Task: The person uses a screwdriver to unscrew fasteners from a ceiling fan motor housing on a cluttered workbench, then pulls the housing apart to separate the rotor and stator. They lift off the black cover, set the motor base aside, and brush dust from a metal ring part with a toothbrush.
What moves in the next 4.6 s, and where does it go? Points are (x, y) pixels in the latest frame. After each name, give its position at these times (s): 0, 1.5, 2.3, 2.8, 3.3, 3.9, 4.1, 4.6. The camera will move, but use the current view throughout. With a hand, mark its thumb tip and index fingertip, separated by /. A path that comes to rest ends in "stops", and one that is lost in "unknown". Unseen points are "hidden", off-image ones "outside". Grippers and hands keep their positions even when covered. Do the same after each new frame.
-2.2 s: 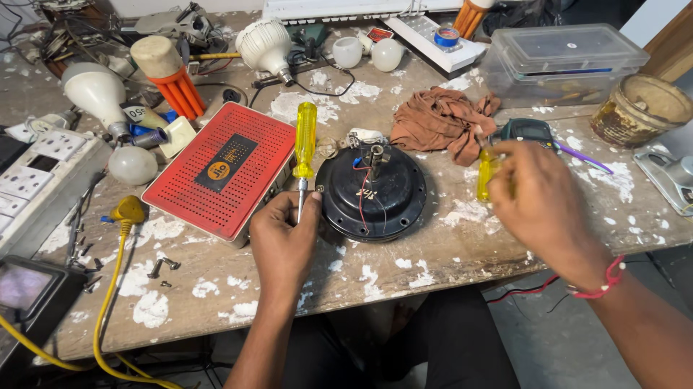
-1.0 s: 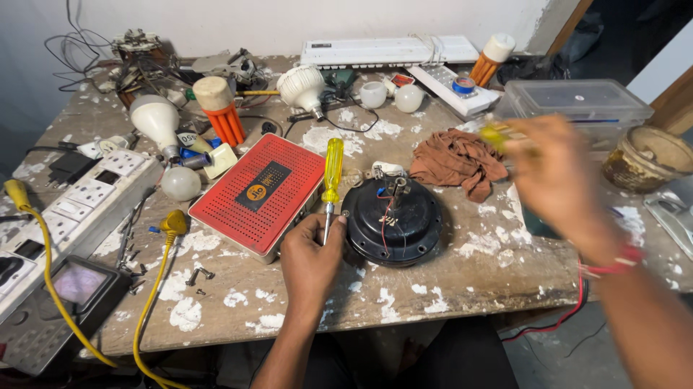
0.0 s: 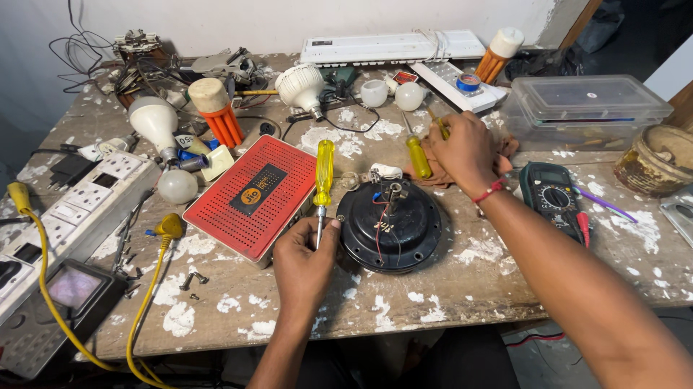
large yellow-handled screwdriver: (323, 192) (339, 181) (443, 195) (502, 151) (425, 201) (419, 206) (405, 215) (362, 217)
small yellow-handled screwdriver: (440, 124) (417, 136) stops
left hand: (334, 222)/(334, 228) (336, 234)/(347, 219) (332, 253)/(326, 208) (353, 262)/(339, 224) (363, 271)/(337, 238) (365, 271)/(340, 238) (362, 270)/(339, 237) (362, 279)/(339, 225)
right hand: (430, 123)/(441, 122) (324, 174)/(338, 179) (430, 194)/(438, 175) (502, 123)/(499, 109) (436, 191)/(433, 160) (430, 199)/(426, 167) (415, 213)/(412, 178) (355, 229)/(363, 192)

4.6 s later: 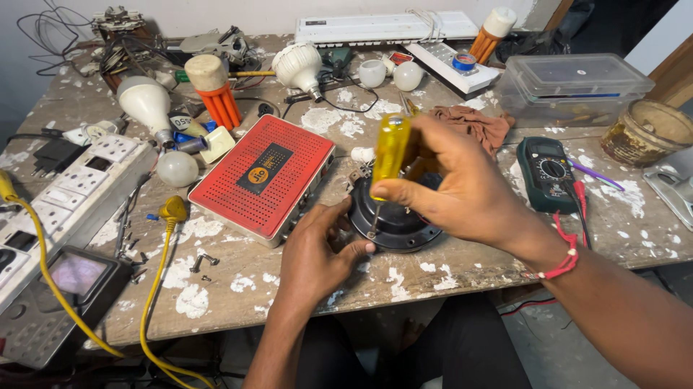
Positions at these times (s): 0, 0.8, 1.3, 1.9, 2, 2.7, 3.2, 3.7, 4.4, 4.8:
large yellow-handled screwdriver: (382, 182) (360, 187) (393, 174) (390, 176) (389, 176) (394, 173) (400, 182) (408, 181) (398, 188) (410, 176)
round black motor housing: (397, 211) (387, 221) (400, 209) (399, 208) (397, 207) (392, 213) (393, 212) (402, 208) stops
left hand: (374, 251)/(349, 200) (367, 250)/(347, 211) (372, 249)/(348, 195) (371, 251)/(347, 194) (371, 249)/(341, 195) (363, 245)/(347, 214) (363, 243)/(351, 217) (367, 242)/(358, 215) (369, 240)/(362, 213) (367, 241)/(362, 220)
right hand: (378, 193)/(382, 158) (360, 202)/(353, 152) (378, 170)/(391, 106) (385, 156)/(372, 98) (380, 153)/(371, 83) (380, 152)/(373, 98) (383, 155)/(375, 116) (417, 147)/(423, 124) (397, 181)/(397, 124) (415, 184)/(407, 111)

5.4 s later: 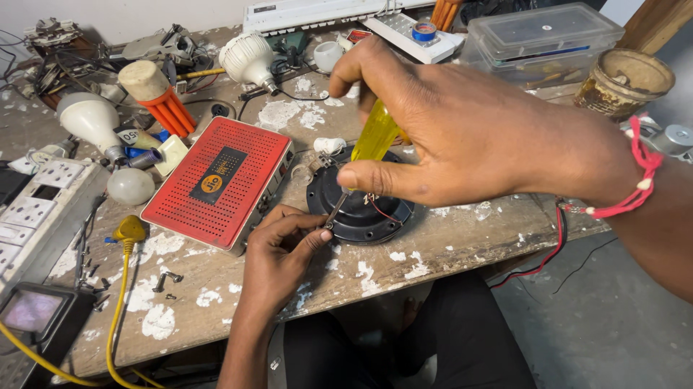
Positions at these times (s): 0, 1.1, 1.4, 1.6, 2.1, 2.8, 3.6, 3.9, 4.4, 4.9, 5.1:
large yellow-handled screwdriver: (361, 164) (359, 177) (360, 173) (359, 180) (438, 102) (483, 120) (373, 169) (363, 171) (328, 178) (320, 172) (318, 171)
right hand: (357, 176)/(349, 90) (352, 177)/(341, 103) (344, 187)/(342, 106) (348, 163)/(352, 117) (481, 62)/(490, 65) (543, 91)/(564, 79) (397, 142)/(405, 109) (369, 145)/(390, 107) (331, 179)/(329, 120) (319, 158)/(300, 103) (316, 153)/(282, 96)

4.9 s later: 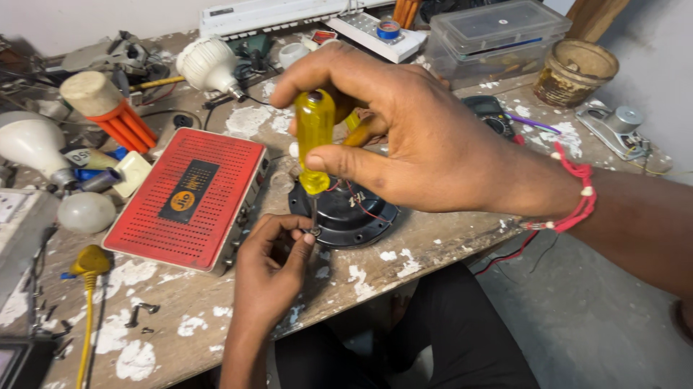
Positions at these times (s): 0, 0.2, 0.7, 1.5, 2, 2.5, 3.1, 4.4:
right hand: (312, 160)/(289, 102) (308, 156)/(268, 95) (309, 149)/(268, 94) (305, 144)/(247, 82) (315, 148)/(254, 100) (316, 138)/(252, 87) (308, 144)/(277, 78) (339, 135)/(280, 87)

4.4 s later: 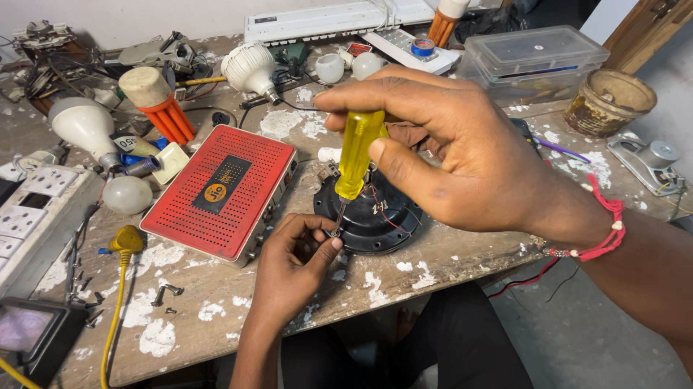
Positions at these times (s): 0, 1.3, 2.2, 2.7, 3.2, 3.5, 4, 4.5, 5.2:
large yellow-handled screwdriver: (350, 182) (497, 97) (436, 192) (440, 199) stops
small metal screw: (336, 234) (336, 232) (330, 218) (264, 251) (143, 301) (144, 305) (169, 272) (183, 283) (174, 289)
left hand: (341, 246)/(333, 229) (338, 242)/(334, 229) (329, 226)/(325, 223) (260, 256)/(258, 256) (133, 312)/(137, 313) (137, 311)/(141, 315) (150, 316)/(124, 308) (161, 312)/(146, 299) (160, 309)/(143, 299)
right hand: (373, 150)/(326, 103) (576, 103)/(605, 73) (459, 212)/(465, 189) (479, 196)/(490, 181) (186, 329)/(185, 308) (147, 318)/(157, 303) (184, 275)/(178, 261) (185, 276)/(184, 266) (184, 285)/(187, 270)

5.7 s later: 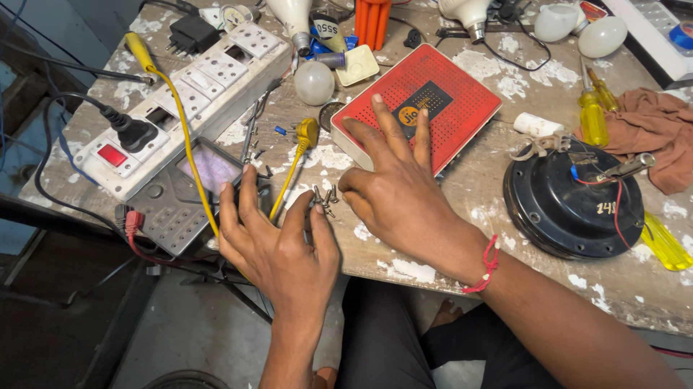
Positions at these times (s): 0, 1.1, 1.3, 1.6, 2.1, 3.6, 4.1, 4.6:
brown cloth rag: (648, 132) (648, 132) (648, 132) (648, 132) (660, 133) (625, 280) (630, 303) (638, 313)
left hand: (317, 214)/(311, 195) (360, 210)/(352, 191) (457, 208)/(456, 178) (512, 213)/(512, 174) (514, 221)/(514, 175) (515, 235)/(512, 198) (534, 240)/(509, 194) (524, 220)/(514, 171)
right hand: (346, 201)/(350, 193) (459, 232)/(459, 207) (653, 196)/(657, 182) (675, 131)/outside (691, 127)/outside (541, 278)/(539, 239) (634, 285)/(619, 253) (662, 289)/(635, 260)

